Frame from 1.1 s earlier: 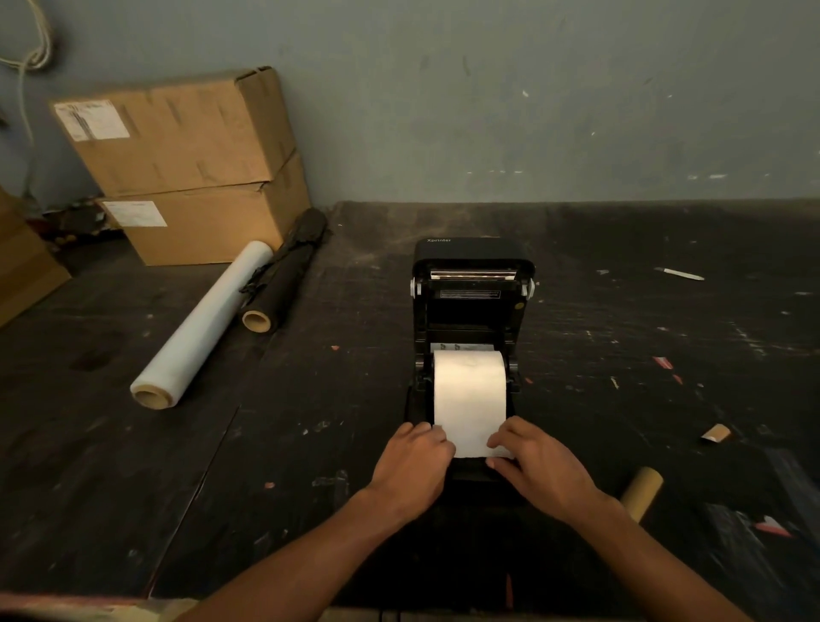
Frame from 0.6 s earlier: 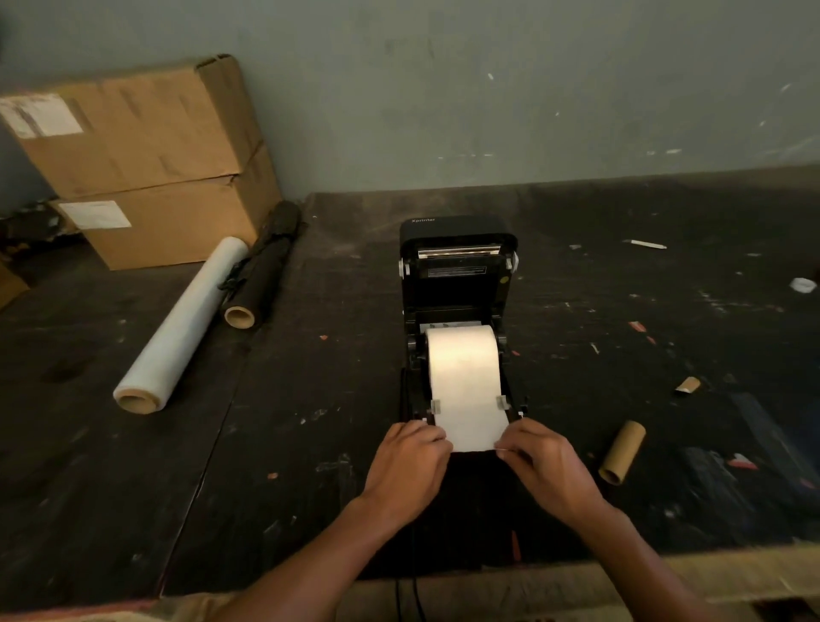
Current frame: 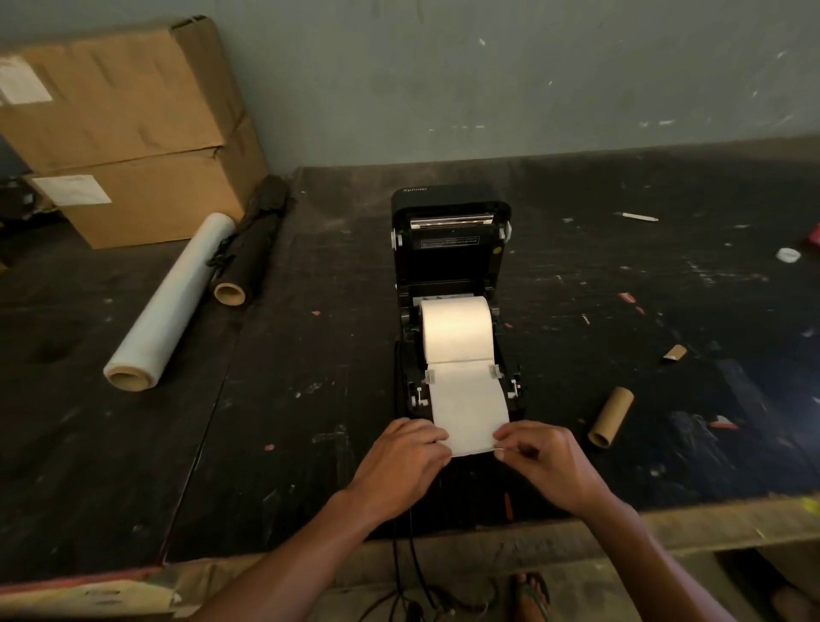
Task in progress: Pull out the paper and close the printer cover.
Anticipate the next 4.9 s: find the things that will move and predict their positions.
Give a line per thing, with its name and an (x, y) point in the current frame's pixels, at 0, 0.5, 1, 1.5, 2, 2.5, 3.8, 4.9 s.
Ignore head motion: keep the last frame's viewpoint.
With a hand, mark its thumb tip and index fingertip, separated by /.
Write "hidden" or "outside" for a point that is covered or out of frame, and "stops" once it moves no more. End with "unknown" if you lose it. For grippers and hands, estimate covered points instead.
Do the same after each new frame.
white label paper roll: (463, 378) (464, 386) (457, 395) stops
black printer cover: (450, 233) (450, 233) (450, 233) (455, 221) (460, 230) (467, 317) (467, 338) (467, 337)
left hand: (447, 454)/(451, 454) (450, 470)/(450, 471) (459, 351)/(458, 334) (411, 184)/(375, 190) (418, 222)/(393, 220) (434, 352)/(398, 307) (426, 372)/(405, 372) (427, 374)/(409, 375)
right hand: (499, 457)/(490, 451) (499, 470)/(491, 469) (515, 362)/(504, 351) (498, 199)/(504, 184) (502, 228)/(501, 219) (515, 327)/(530, 314) (524, 357)/(524, 358) (523, 357)/(524, 356)

